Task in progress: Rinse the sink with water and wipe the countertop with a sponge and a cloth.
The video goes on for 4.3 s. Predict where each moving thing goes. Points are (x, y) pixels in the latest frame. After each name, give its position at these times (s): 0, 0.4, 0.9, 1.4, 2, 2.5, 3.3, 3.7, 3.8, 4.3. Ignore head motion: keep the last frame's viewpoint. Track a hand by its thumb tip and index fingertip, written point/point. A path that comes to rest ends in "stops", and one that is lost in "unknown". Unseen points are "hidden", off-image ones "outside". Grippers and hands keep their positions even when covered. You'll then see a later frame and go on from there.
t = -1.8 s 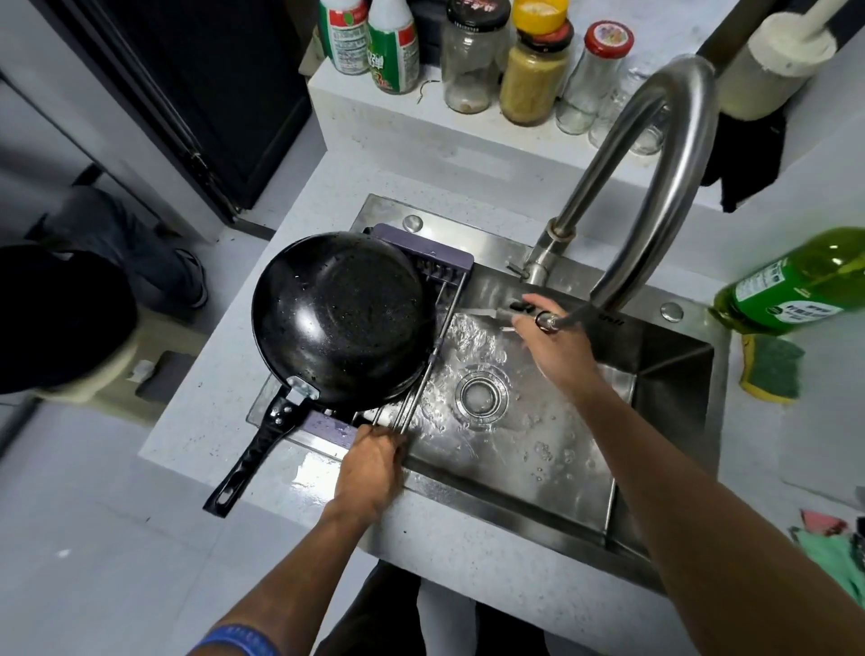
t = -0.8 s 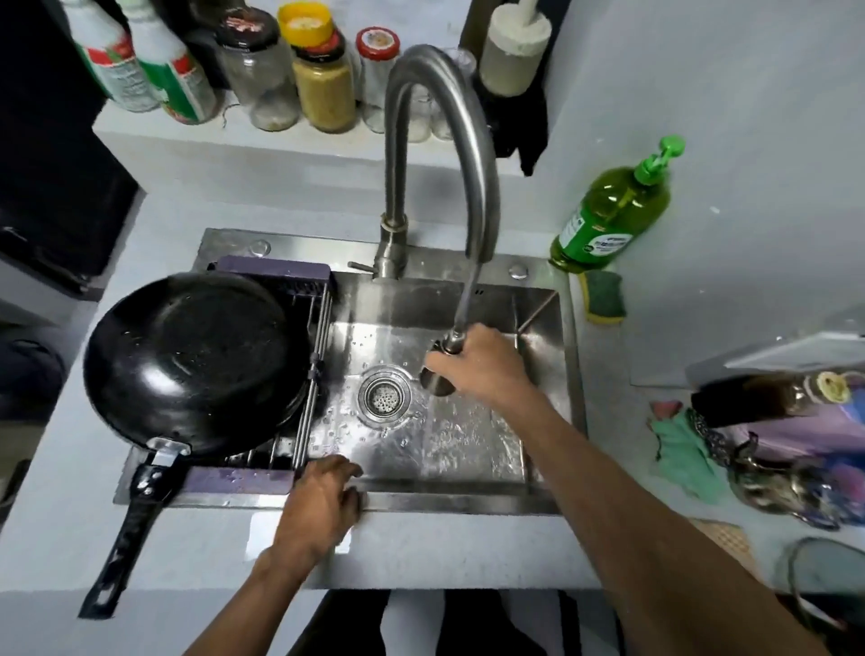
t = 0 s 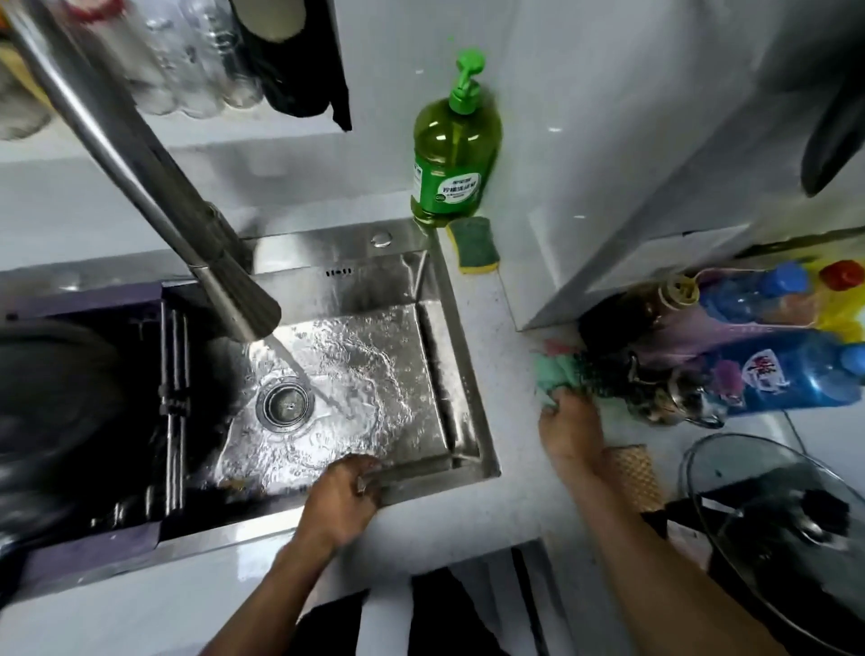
pink and green cloth: (558, 375) (467, 365) (281, 376) (298, 381) hidden hidden (366, 373) (378, 384) (392, 412) (418, 376)
left hand: (375, 484)/(394, 476) (370, 443)/(383, 433) (248, 357)/(275, 357) (282, 363)/(289, 358) (304, 340)/(304, 335) (308, 341)/(303, 342) (350, 361)/(369, 376) (374, 361)/(377, 350) (393, 365)/(400, 352) (413, 356)/(413, 354)
right hand: (546, 412)/(549, 408) (498, 343)/(482, 331) (294, 345)/(283, 355) (297, 352)/(299, 346) (283, 328)/(282, 311) (296, 334)/(303, 332) (371, 345)/(362, 357) (389, 371)/(391, 336) (395, 389)/(389, 356) (428, 379)/(423, 355)

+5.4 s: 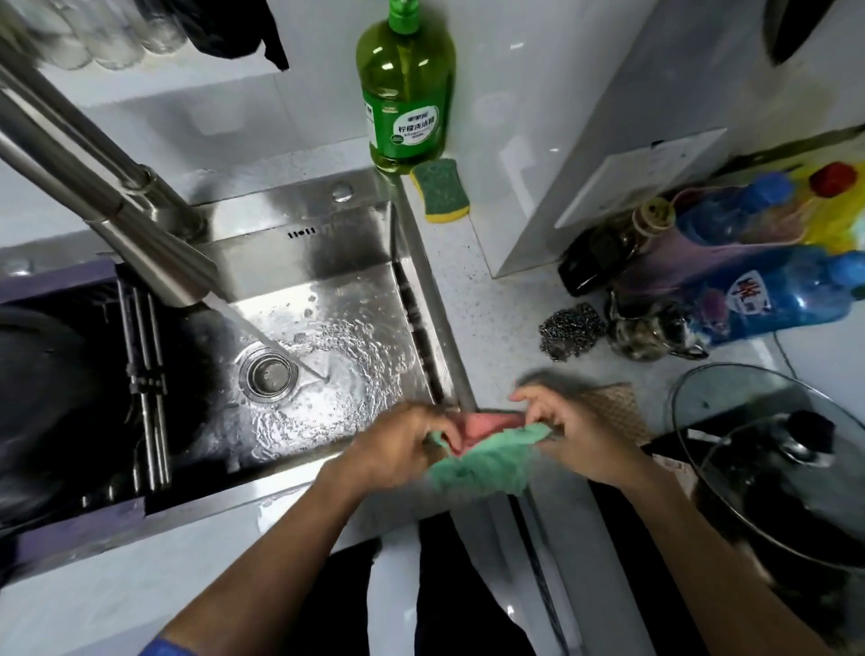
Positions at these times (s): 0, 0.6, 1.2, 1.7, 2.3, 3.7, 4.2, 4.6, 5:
pink and green cloth: (488, 452) (480, 412) (336, 497) (128, 576) (137, 545) outside outside outside outside
black wok: (41, 413) (41, 413) (41, 413) outside (14, 406) (12, 411) (8, 418) (23, 419) outside
left hand: (447, 457)/(463, 448) (371, 471)/(378, 464) (220, 555)/(230, 546) outside outside outside outside outside outside
right hand: (530, 449)/(512, 410) (483, 454)/(492, 416) (319, 533)/(326, 476) (130, 611)/(130, 551) (117, 581)/(120, 522) outside outside outside outside

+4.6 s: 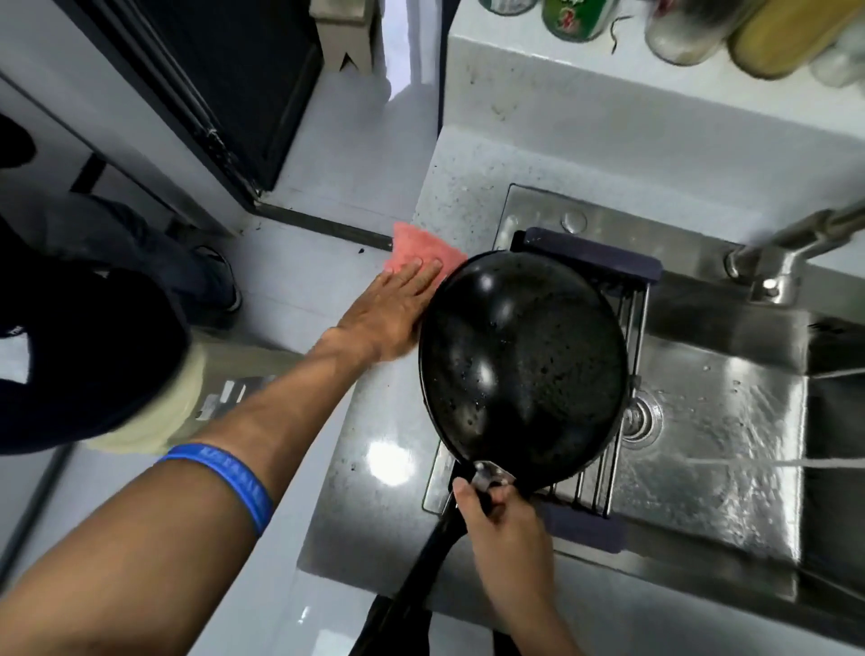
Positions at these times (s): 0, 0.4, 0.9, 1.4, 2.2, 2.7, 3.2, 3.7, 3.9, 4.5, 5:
pink and green cloth: (423, 260) (499, 205) (511, 175) (646, 193) (719, 248) outside outside outside outside outside outside
left hand: (432, 318)/(446, 270) (471, 230)/(512, 203) (466, 221)/(481, 219) (548, 236)/(550, 231) (565, 240)/(573, 224) (765, 422)/(784, 411) outside outside outside outside outside
right hand: (461, 477)/(475, 504) (577, 364)/(563, 366) (519, 220)/(502, 183) (610, 213)/(624, 183) (684, 263)/(681, 245) (839, 477)/(815, 451) outside outside outside/(852, 260) outside outside

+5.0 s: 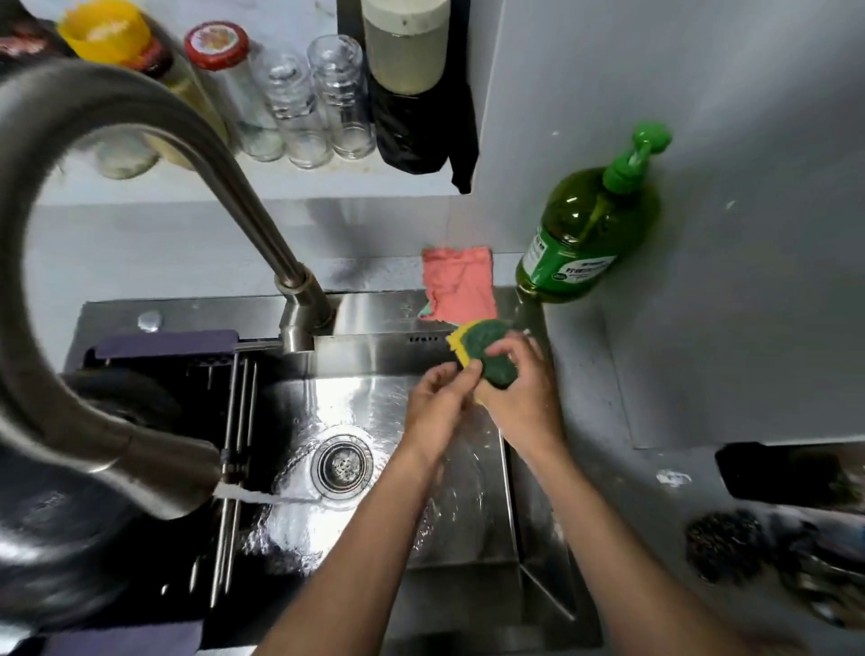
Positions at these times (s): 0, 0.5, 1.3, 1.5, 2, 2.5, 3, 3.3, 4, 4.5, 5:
pink and green cloth: (458, 284) (460, 283) (566, 304) (581, 306) (594, 413) (598, 504) (585, 524) (441, 561) (266, 509) (305, 521) (251, 468)
green and yellow sponge: (485, 350) (372, 300) (399, 293) (399, 293) (380, 300) (556, 320) (586, 353) stops
green dish soap pump bottle: (588, 233) (588, 233) (570, 185) (559, 203) (586, 232) stops
left hand: (478, 371)/(475, 371) (390, 313)/(400, 329) (599, 219)/(541, 148) (587, 239)/(533, 168) (432, 312)/(417, 277) (534, 356)/(555, 340) (596, 519)/(589, 493) (414, 545)/(409, 519) (270, 512)/(284, 490) (285, 504)/(290, 510) (310, 472)/(311, 466)
right hand: (479, 379)/(489, 357) (445, 313)/(443, 269) (526, 314)/(526, 275) (551, 333)/(554, 287) (574, 445)/(576, 394) (601, 501)/(592, 477) (602, 507)/(570, 484) (423, 512)/(426, 514) (292, 494)/(295, 501) (360, 451)/(354, 453) (282, 464)/(282, 468)

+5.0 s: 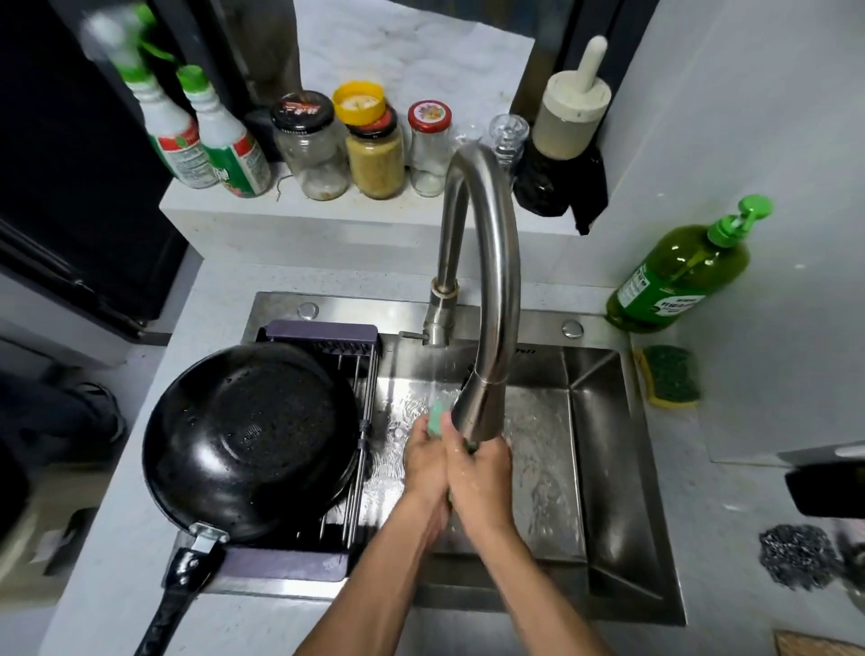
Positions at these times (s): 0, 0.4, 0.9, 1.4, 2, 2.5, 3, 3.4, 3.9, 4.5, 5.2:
pink and green cloth: (439, 417) (467, 464) hidden hidden (533, 469) (622, 535) (693, 643) outside outside outside outside
left hand: (465, 433)/(467, 427) (462, 430)/(486, 436) unknown

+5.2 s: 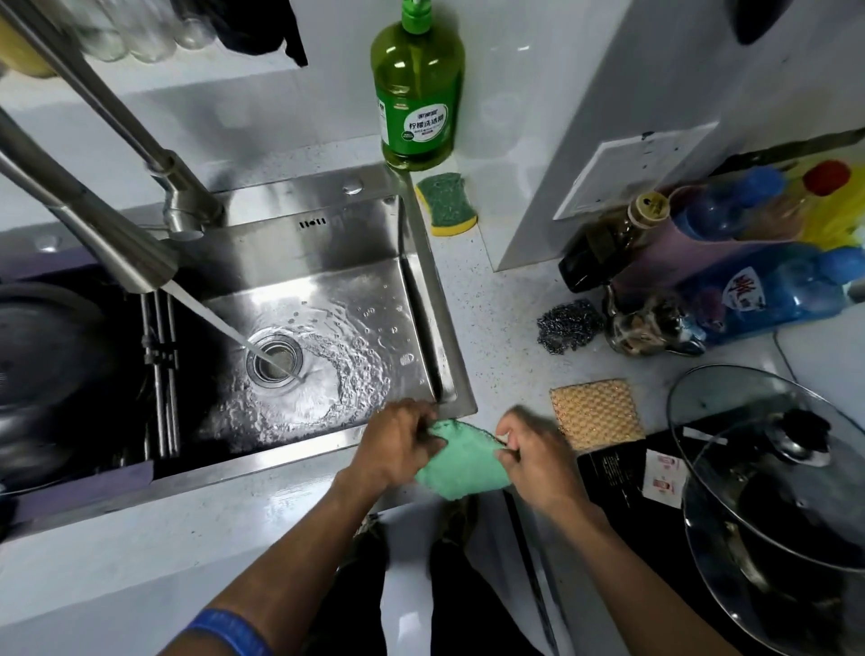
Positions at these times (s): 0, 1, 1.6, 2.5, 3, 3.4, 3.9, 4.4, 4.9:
steel pull-out faucet sprayer: (122, 248) (122, 248) (122, 248) (213, 222) (345, 217) (335, 292) (125, 388) (102, 357) (106, 289)
pink and green cloth: (464, 460) (454, 283) (461, 276) stops
left hand: (446, 445)/(442, 429) (375, 395)/(383, 381) (263, 443)/(267, 427) (158, 497)/(184, 459) (160, 518)/(164, 477) (133, 517)/(118, 471) (103, 516)/(107, 476) outside outside
right hand: (495, 456)/(503, 440) (449, 300)/(460, 263) (223, 285)/(221, 267) (198, 216)/(209, 222) (320, 222)/(343, 223) (308, 287)/(331, 293) (105, 386)/(108, 388) (89, 355)/(84, 354) (91, 294)/(95, 273)

